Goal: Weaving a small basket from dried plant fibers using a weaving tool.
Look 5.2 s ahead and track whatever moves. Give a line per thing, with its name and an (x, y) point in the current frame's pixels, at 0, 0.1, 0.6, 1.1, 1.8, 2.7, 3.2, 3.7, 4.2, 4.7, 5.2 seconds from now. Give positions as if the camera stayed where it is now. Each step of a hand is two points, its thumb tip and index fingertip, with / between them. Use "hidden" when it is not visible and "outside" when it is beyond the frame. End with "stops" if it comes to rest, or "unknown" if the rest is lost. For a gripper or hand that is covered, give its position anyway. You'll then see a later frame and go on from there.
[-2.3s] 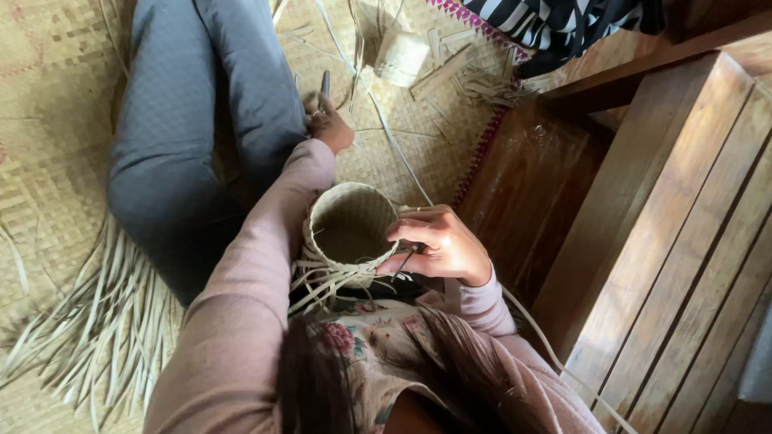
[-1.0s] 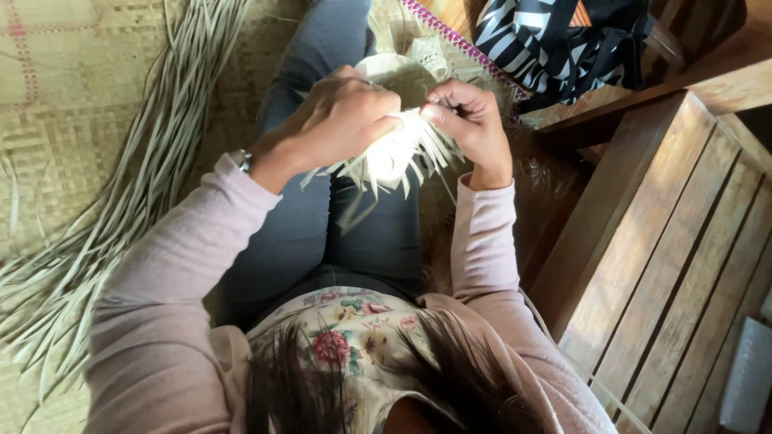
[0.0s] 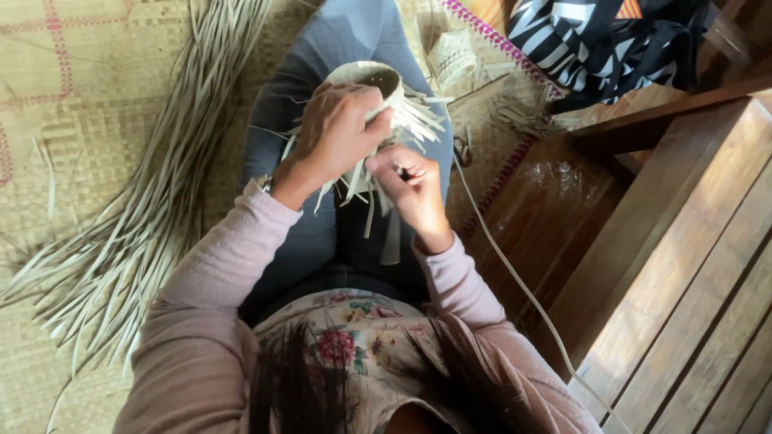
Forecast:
small woven basket with loose fiber ends: (368, 118) (365, 120) (362, 114) (361, 111) (356, 105) (355, 110) (366, 112) (359, 99) (359, 102) (363, 95) (366, 96)
small metal weaving tool: (403, 172) (417, 175) (419, 120) (408, 120) hidden hidden hidden hidden hidden hidden hidden
left hand: (392, 114)/(367, 122) (372, 101)/(363, 110) (368, 108)/(358, 103) (361, 110)/(365, 101) (360, 94)/(343, 105) (366, 102)/(348, 113) (365, 88)/(373, 90) (366, 110)/(359, 93) (343, 92)/(337, 71) (364, 104)/(374, 110) (369, 104)/(362, 105)
right hand: (365, 164)/(366, 172) (388, 167)/(383, 164) (390, 132)/(400, 128) (384, 127)/(387, 129) (396, 140)/(376, 116) (379, 123)/(371, 115) (394, 113)/(388, 107) (388, 115)/(386, 117) (384, 116)/(383, 114) (389, 116)/(389, 110) (398, 120)/(404, 112)

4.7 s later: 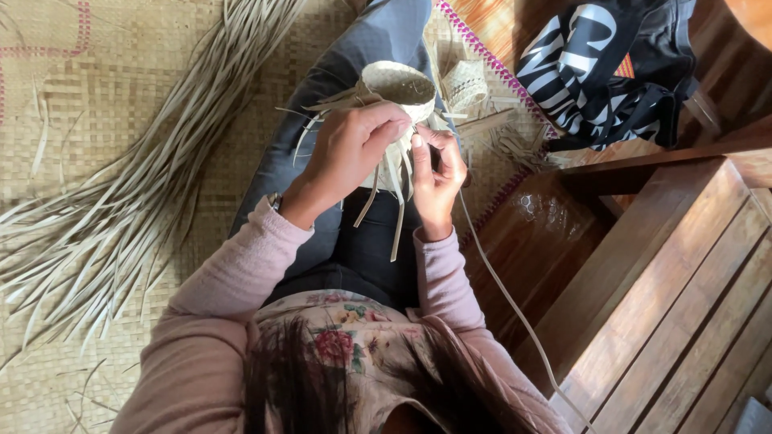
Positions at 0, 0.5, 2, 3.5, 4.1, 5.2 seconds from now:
left hand: (398, 123)/(406, 130) (399, 123)/(394, 123) (399, 126)/(393, 129) stops

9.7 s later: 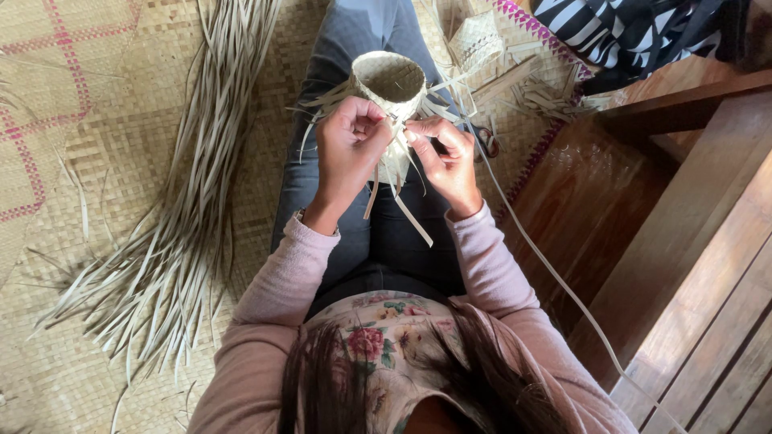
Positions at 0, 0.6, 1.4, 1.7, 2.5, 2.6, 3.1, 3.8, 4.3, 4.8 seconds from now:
small woven basket with loose fiber ends: (388, 108) (388, 110) (396, 104) (401, 102) (396, 111) (405, 125) (375, 119) stops
left hand: (385, 125)/(383, 121) (390, 122)/(384, 117) (403, 125)/(402, 113) (399, 112)/(404, 104) (387, 106)/(375, 112) (402, 118)/(436, 81) (374, 116)/(371, 112) (388, 120)/(378, 94) (369, 106)/(368, 120) (377, 129)/(379, 113)
right hand: (408, 132)/(407, 127) (410, 134)/(408, 131) (419, 126)/(415, 124) (421, 125)/(418, 121) (424, 134)/(420, 122) (436, 137)/(429, 125) (409, 134)/(394, 120) (422, 148)/(404, 123) (438, 154)/(445, 120) (404, 139)/(407, 131)

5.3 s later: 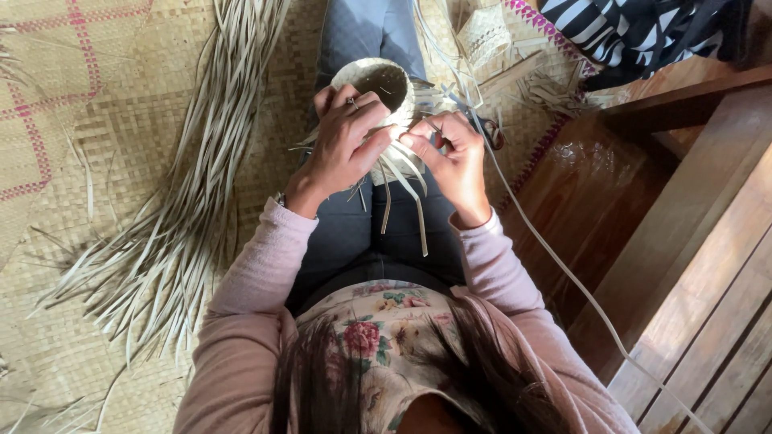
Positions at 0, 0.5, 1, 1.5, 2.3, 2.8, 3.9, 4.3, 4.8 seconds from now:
small metal weaving tool: (435, 131) (432, 127) (429, 129) (423, 125) (432, 124) (432, 119) (430, 116) (433, 86) (434, 119)
left hand: (396, 128)/(388, 129) (392, 125)/(379, 133) (383, 131)/(377, 125) (374, 125)/(379, 116) (389, 120)/(383, 118) (378, 105)/(378, 117) (408, 129)/(406, 121) (394, 103)/(397, 104) (389, 100)/(383, 110)
right hand: (402, 140)/(414, 137) (404, 134)/(408, 138) (405, 137)/(407, 135) (397, 131)/(403, 133) (398, 128)/(410, 124) (405, 123)/(410, 129) (415, 128)/(422, 118) (438, 100)/(442, 63) (438, 137)/(419, 113)

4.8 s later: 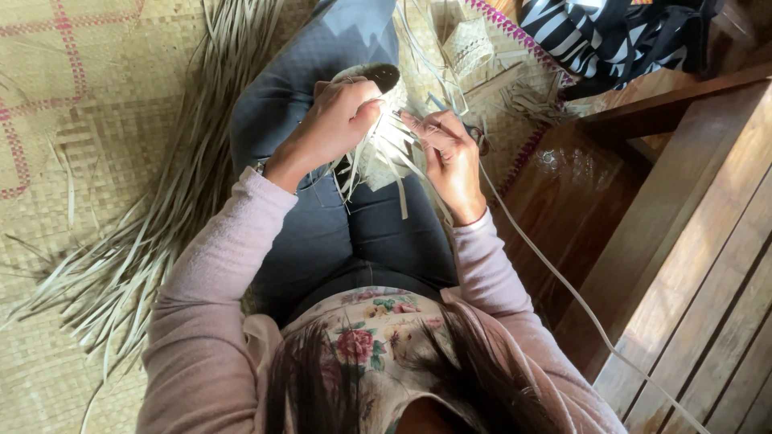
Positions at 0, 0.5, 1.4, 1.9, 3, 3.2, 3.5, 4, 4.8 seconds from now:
left hand: (373, 105)/(368, 115) (368, 112)/(358, 123) (380, 146)/(380, 138) (347, 112)/(355, 101) (365, 108)/(365, 104) (364, 127)/(362, 130) stops
right hand: (422, 141)/(403, 117) (412, 139)/(392, 118) (390, 125)/(382, 126) (390, 124)/(384, 125) (390, 127)/(386, 125) (390, 126)/(388, 126) (390, 128)/(389, 127) (392, 130)/(391, 132) (397, 132)/(395, 131)

